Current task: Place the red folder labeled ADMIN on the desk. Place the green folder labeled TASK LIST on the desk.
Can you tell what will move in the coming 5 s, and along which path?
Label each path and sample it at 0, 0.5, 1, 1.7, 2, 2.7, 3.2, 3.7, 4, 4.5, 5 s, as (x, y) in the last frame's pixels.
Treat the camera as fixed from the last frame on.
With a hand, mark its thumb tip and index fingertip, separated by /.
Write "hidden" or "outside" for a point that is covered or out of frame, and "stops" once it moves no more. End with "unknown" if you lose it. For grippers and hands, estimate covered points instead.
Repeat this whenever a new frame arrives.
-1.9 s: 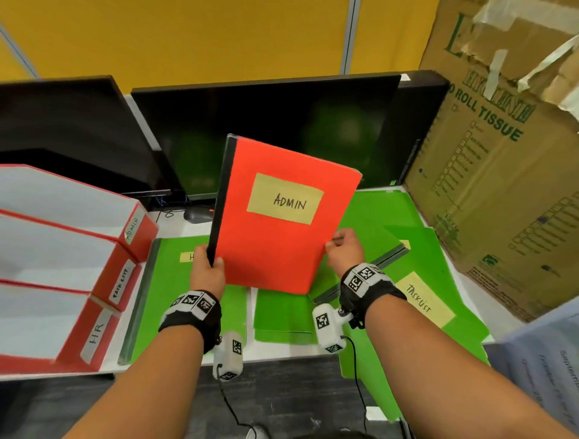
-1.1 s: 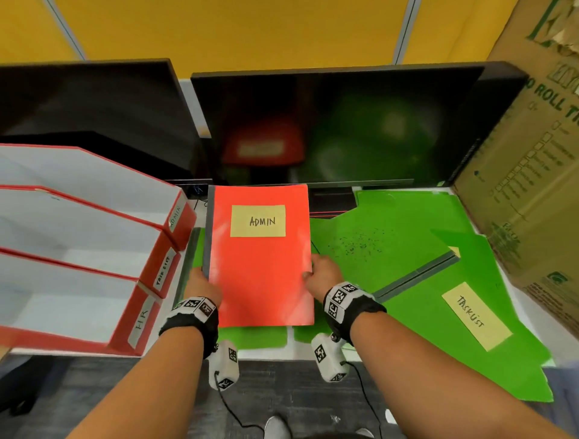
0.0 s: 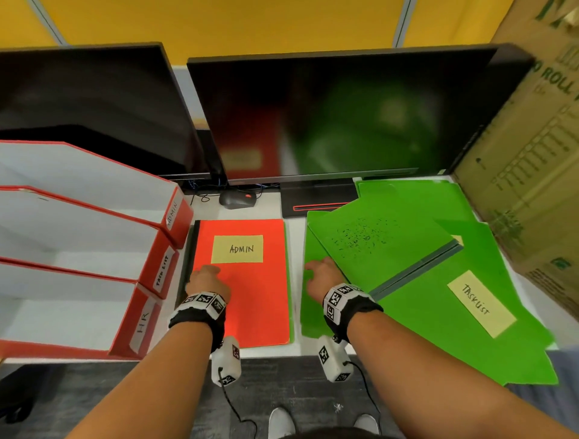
green folder labeled TASKLIST: (423, 279) (408, 277) (397, 279) (373, 245) (346, 222) (338, 216) (339, 225) (288, 243) (249, 275) (238, 284) (233, 281)
left hand: (219, 285)/(216, 270) (317, 273)/(323, 269) (381, 295)/(360, 273) (326, 213)/(324, 212) (281, 218)/(270, 213) (295, 241)/(281, 218) (299, 251)/(292, 243) (238, 273)/(236, 261) (194, 293)/(187, 275) (186, 300)/(178, 283) (247, 274)/(248, 258)
right hand: (315, 282)/(306, 266) (397, 286)/(390, 272) (435, 309)/(428, 295) (416, 270)/(416, 274) (406, 254)/(419, 256) (413, 222)/(415, 205) (405, 248)/(411, 226) (346, 263)/(347, 237) (300, 283)/(293, 260) (293, 294)/(280, 270) (331, 278)/(324, 264)

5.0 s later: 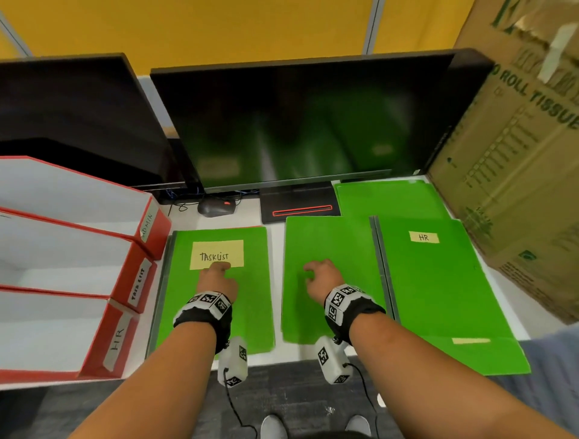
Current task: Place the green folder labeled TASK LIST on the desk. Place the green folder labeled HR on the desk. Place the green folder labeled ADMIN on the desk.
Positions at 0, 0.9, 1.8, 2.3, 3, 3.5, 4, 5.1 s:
green folder with small HR label: (394, 276) (383, 278) (392, 258) (363, 233) (306, 233) (254, 255) (219, 292) (195, 288)
left hand: (227, 283)/(227, 266) (381, 289)/(376, 294) (406, 266)/(402, 272) (353, 229)/(362, 207) (259, 267)/(259, 244) (209, 280)/(189, 268) (180, 317)/(156, 303) (272, 280)/(270, 264)
right hand: (311, 282)/(304, 268) (421, 315)/(403, 299) (438, 281)/(429, 258) (386, 253)/(397, 247) (362, 245)/(366, 234) (307, 267)/(311, 248) (277, 302)/(265, 273) (357, 284)/(350, 266)

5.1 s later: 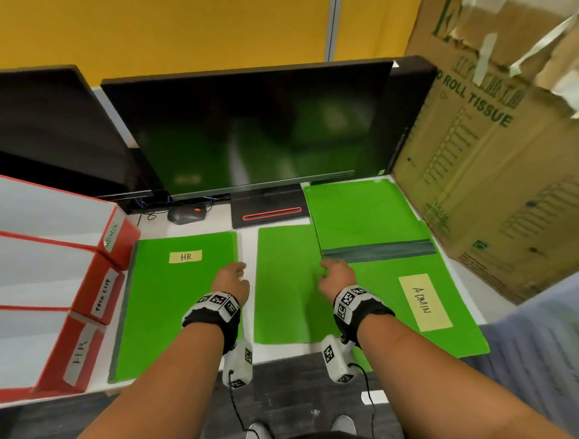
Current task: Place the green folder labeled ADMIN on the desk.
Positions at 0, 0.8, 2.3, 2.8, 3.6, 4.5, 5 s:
green folder labeled ADMIN: (380, 253) (372, 259) (292, 196) (281, 220) (245, 227) (193, 294) (190, 296)
left hand: (242, 282)/(242, 266) (338, 274)/(323, 259) (226, 222)/(224, 227) (216, 263)/(216, 260) (196, 259)/(186, 250) (127, 324)/(139, 300) (133, 317)/(139, 292)
right hand: (326, 281)/(320, 264) (383, 297)/(370, 278) (325, 237)/(310, 216) (331, 248)/(341, 233) (306, 239)/(308, 221) (248, 297)/(237, 275) (249, 297)/(237, 276)

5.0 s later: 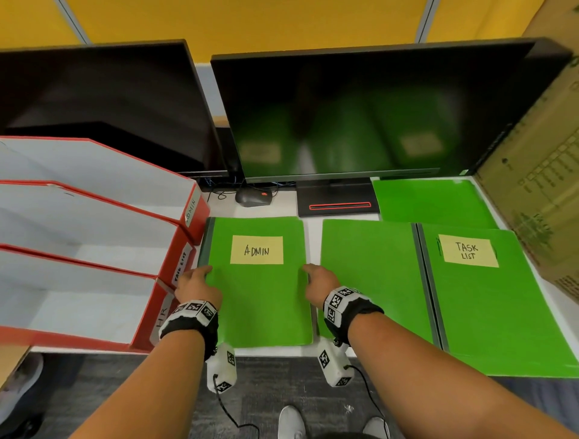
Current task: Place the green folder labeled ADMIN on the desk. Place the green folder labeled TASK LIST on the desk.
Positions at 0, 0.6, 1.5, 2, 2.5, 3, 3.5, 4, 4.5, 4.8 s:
green folder with two-line TASK LIST label: (432, 285) (432, 285) (395, 286) (399, 286) (410, 255) (390, 246) (376, 240) (344, 217) (302, 225) (266, 274)
left hand: (204, 293)/(209, 269) (289, 271)/(288, 257) (423, 294)/(418, 298) (427, 295)/(425, 304) (444, 256)/(440, 256) (417, 230)/(416, 231) (385, 252)/(373, 206) (281, 253)/(291, 225) (251, 259)/(242, 242) (210, 298)/(205, 280)
right hand: (315, 289)/(303, 266) (369, 282)/(359, 264) (479, 320)/(454, 294) (488, 324)/(456, 285) (482, 287)/(478, 260) (431, 270)/(436, 257) (410, 269)/(423, 249) (398, 236)/(411, 224) (366, 248)/(365, 243) (318, 284)/(312, 268)

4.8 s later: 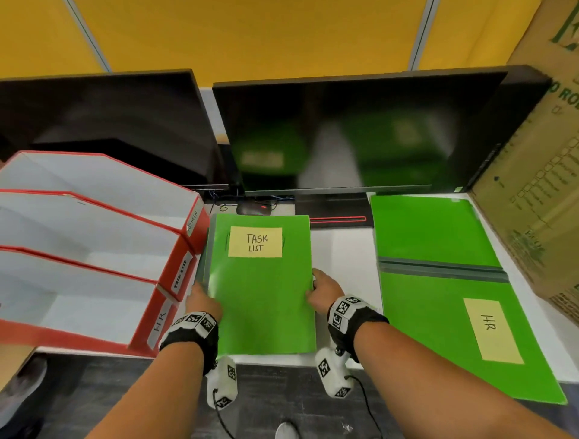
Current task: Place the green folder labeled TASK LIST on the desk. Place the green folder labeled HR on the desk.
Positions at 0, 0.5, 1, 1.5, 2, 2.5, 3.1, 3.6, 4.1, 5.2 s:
green folder with two-line TASK LIST label: (261, 283) (249, 290) (237, 290) stops
green folder with large HR label: (443, 272) (443, 272) (443, 272) (443, 272) (431, 279) (407, 282) (372, 244) (350, 256) (368, 292) (466, 298)
left hand: (206, 305)/(202, 287) (195, 303)/(190, 282) (269, 284)/(268, 266) (353, 286)/(352, 274) (386, 293)/(370, 277) (355, 273)/(362, 258) (328, 234)/(325, 227) (296, 262)/(282, 255) (310, 313)/(313, 294) (426, 337)/(427, 320)
right hand: (309, 294)/(305, 279) (292, 300)/(292, 297) (343, 291)/(338, 276) (430, 310)/(421, 293) (457, 341)/(436, 313) (456, 280)/(455, 237) (429, 237)/(416, 215) (393, 295)/(408, 273) (416, 312)/(411, 289) (505, 343)/(489, 315)

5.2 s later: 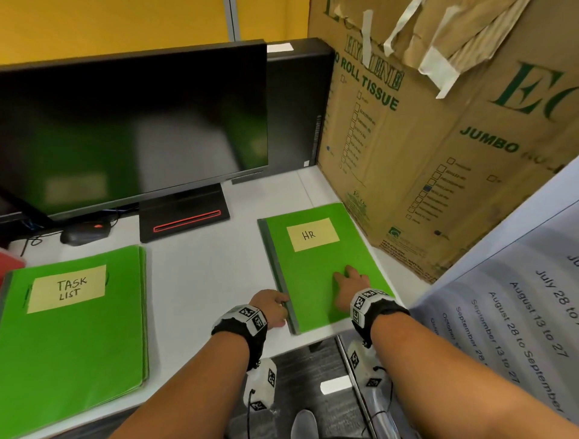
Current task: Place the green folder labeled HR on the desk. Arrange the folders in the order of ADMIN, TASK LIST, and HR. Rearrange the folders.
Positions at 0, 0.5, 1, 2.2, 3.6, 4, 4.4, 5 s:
green folder with two-line TASK LIST label: (71, 335) (71, 335) (71, 335) (117, 322) (204, 297) (186, 299) stops
left hand: (283, 316)/(286, 298) (259, 306)/(267, 295) (154, 309)/(161, 295) (37, 332)/(47, 320) (122, 319)/(122, 294) (13, 370)/outside (12, 368)/(4, 370) (20, 354)/outside
right hand: (346, 298)/(337, 276) (327, 293)/(322, 276) (241, 292)/(239, 279) (177, 317)/(178, 295) (228, 305)/(223, 289) (146, 327)/(158, 308) (136, 332)/(146, 325) (140, 335)/(150, 320)

